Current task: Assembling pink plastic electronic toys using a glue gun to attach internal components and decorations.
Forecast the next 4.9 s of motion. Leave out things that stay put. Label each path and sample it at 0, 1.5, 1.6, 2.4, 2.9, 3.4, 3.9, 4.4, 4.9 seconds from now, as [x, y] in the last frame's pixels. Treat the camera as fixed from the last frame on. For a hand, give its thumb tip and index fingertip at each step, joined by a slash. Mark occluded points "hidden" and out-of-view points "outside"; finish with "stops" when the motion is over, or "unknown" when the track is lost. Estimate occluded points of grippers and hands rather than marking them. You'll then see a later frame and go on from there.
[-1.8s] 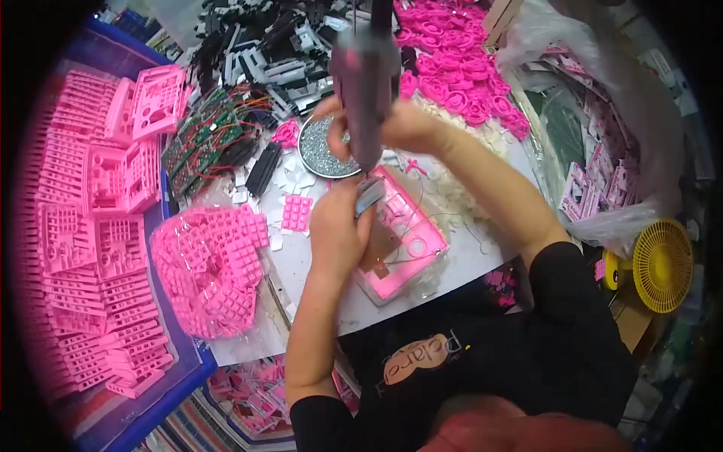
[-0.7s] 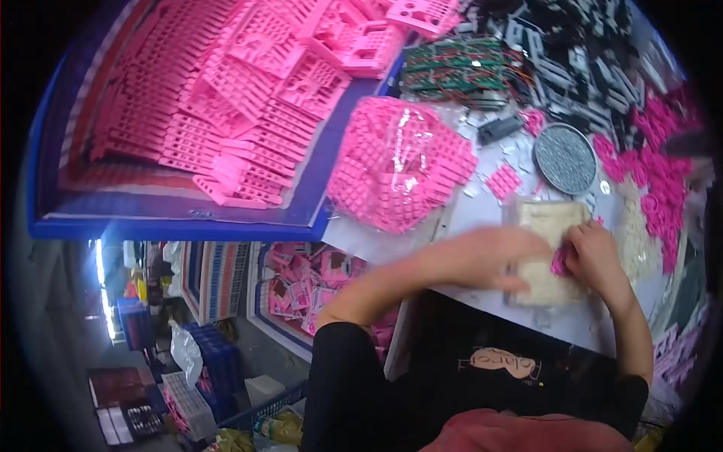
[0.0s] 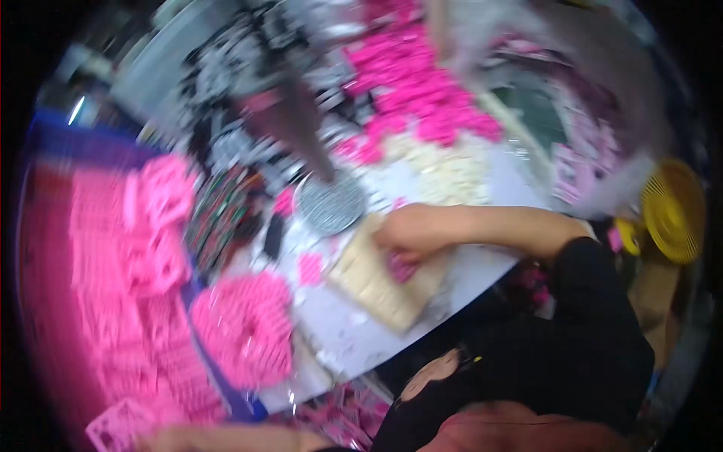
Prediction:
pink toy front panel: [122, 427] [334, 270] [334, 270] [352, 274] [354, 282] [351, 282] [332, 274] [333, 259] [401, 277]
Hello Kitty printed card: hidden [330, 280] [329, 281] [346, 296] [347, 296] [349, 298] [334, 287] [337, 276] hidden
left hand: [138, 385]/[130, 391] [307, 312]/[297, 284] [305, 311]/[297, 283] [361, 306]/[290, 281] [357, 303]/[290, 284] [371, 297]/[293, 291] [279, 307]/[291, 285] [283, 300]/[307, 284] [356, 297]/[356, 282]
right hand: [405, 253]/[391, 242] [359, 263]/[335, 227] [355, 267]/[332, 238] [358, 294]/[335, 265] [361, 312]/[340, 276] [360, 308]/[337, 286] [392, 306]/[366, 280] [388, 293]/[368, 268] [415, 242]/[391, 232]

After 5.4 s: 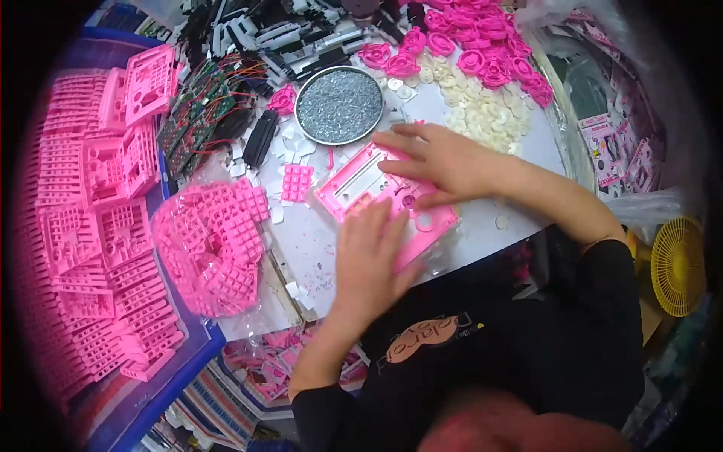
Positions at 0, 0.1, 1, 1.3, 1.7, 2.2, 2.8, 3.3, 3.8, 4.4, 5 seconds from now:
left hand: [406, 254]/[406, 217] [407, 267]/[406, 230] [384, 218]/[384, 215] [390, 242]/[388, 226] [390, 243]/[387, 226] [389, 239]/[385, 226] [372, 291]/[397, 305] [321, 321]/[307, 316] [261, 153]/[249, 153] [272, 187]/[263, 187] [297, 184]/[281, 177]
right hand: [422, 199]/[387, 163] [437, 168]/[419, 137] [399, 202]/[400, 192] [406, 214]/[402, 203] [409, 204]/[403, 187] [420, 125]/[414, 116] [423, 290]/[416, 282] [419, 270]/[415, 260] [419, 184]/[425, 177] [506, 94]/[515, 55] [451, 69]/outside

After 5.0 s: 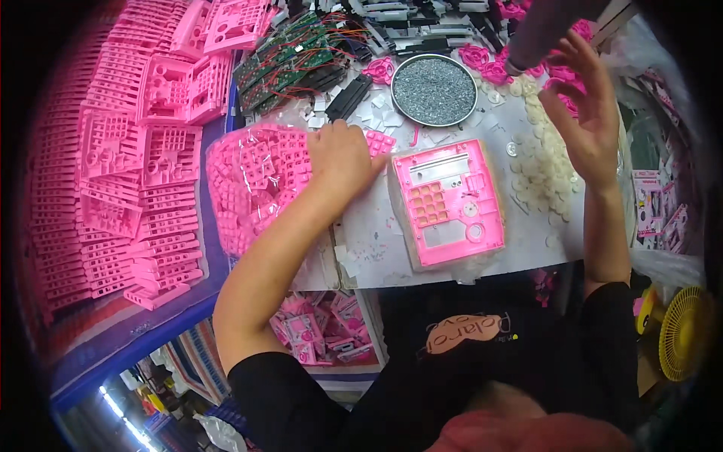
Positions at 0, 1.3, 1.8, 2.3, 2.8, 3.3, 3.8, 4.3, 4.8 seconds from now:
small pink button keypad: [377, 144] [426, 210] hidden hidden hidden [427, 203] stops
brown circuit board with wires: hidden hidden hidden hidden hidden [286, 147] [387, 208] [378, 201] [369, 199]
small white square pad: hidden hidden hidden hidden hidden hidden [461, 139] [461, 171] [476, 197]
left hand: [370, 153]/[355, 142] [418, 243]/[421, 227] [387, 247]/[390, 231] [250, 93]/[238, 101] [253, 70]/[239, 75] [280, 142]/[267, 112] [380, 229]/[385, 202] [368, 215]/[378, 190] [363, 215]/[373, 191]
right hand: [550, 89]/[566, 33] [423, 199]/[425, 184] [442, 273]/[418, 211] [441, 271]/[417, 205] [441, 270]/[419, 209] [412, 213]/[389, 190] [422, 184]/[416, 183] [458, 157]/[442, 152] [527, 242]/[512, 257]

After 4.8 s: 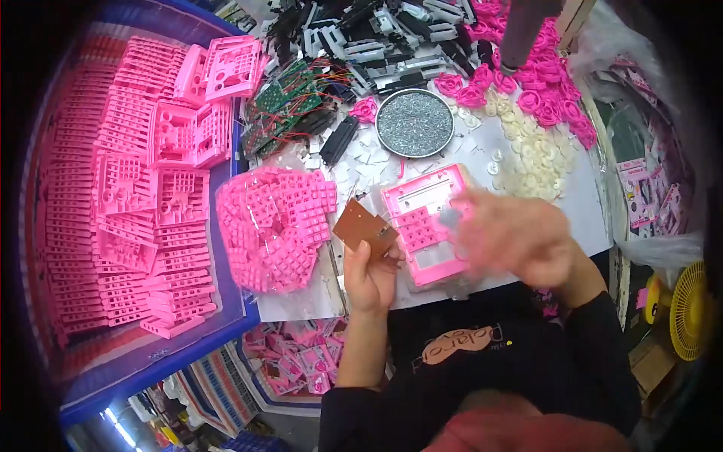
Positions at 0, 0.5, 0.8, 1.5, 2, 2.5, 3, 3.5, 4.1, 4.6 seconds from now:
brown circuit board with wires: [365, 229] [383, 233] [394, 240] [425, 264] [434, 281] [430, 227] [426, 227] stops
left hand: [360, 244]/[368, 221] [377, 246]/[380, 221] [383, 256]/[394, 219] [412, 269]/[427, 253] [423, 291]/[434, 277] [435, 310]/[435, 274] [429, 270]/[424, 248] [425, 279]/[417, 247] [422, 275]/[395, 244] [426, 277]/[420, 245]
right hand: [503, 251]/[486, 266] [440, 230]/[432, 222] [419, 242]/[407, 228] [498, 283]/[471, 237] [517, 271]/[490, 249] [427, 236]/[421, 215] [433, 223]/[429, 185] [436, 229]/[423, 187] [432, 224]/[429, 190] [431, 226]/[422, 196]

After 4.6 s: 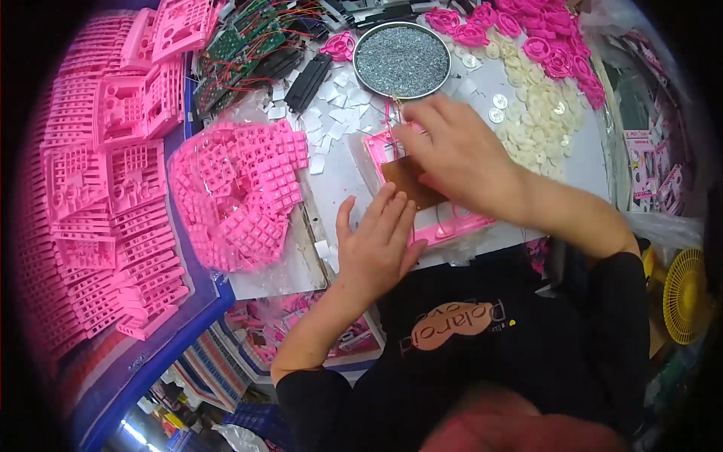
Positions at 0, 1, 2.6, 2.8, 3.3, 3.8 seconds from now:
electric screwdriver: outside outside [551, 138] [551, 138] [527, 142] [568, 130]
brown circuit board with wires: [412, 183] [414, 183] [403, 172] [402, 173] [407, 175] [409, 172]
left hand: [417, 239]/[410, 204] [395, 44]/[379, 47] [416, 193]/[414, 192] [418, 193]/[416, 191] [423, 198]/[416, 199] [428, 186]/[425, 180]
right hand: [423, 182]/[412, 146] [435, 223]/[414, 190] [425, 193]/[428, 148] [415, 194]/[419, 148] [406, 173]/[419, 154] [447, 190]/[440, 141]

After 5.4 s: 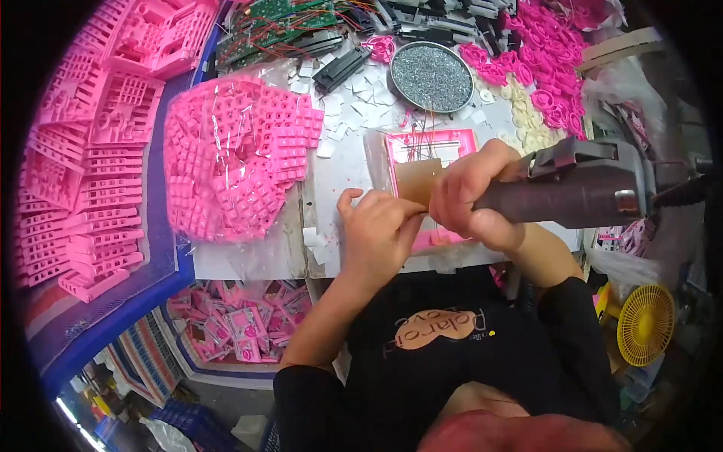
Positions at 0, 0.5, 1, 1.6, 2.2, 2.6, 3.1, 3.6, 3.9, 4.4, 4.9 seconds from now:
electric screwdriver: [571, 189] [511, 144] [506, 91] hidden hidden [525, 61] stops
left hand: [417, 217]/[414, 214] [387, 215]/[375, 199] [441, 248]/[444, 240] [409, 212]/[411, 205] [408, 209]/[417, 189] [404, 215]/[405, 202] [418, 225]/[415, 212] [414, 216]/[412, 208] [420, 212]/[420, 204] [414, 208]/[414, 201] [419, 224]/[418, 204]
right hand: [473, 226]/[472, 185] [406, 172]/[420, 149] [410, 147]/[407, 109] [423, 206]/[406, 186] [426, 198]/[410, 176] [437, 195]/[424, 182] [434, 207]/[431, 201] [438, 205]/[431, 193] [439, 214]/[435, 201] [437, 230]/[433, 218] [436, 222]/[436, 213]

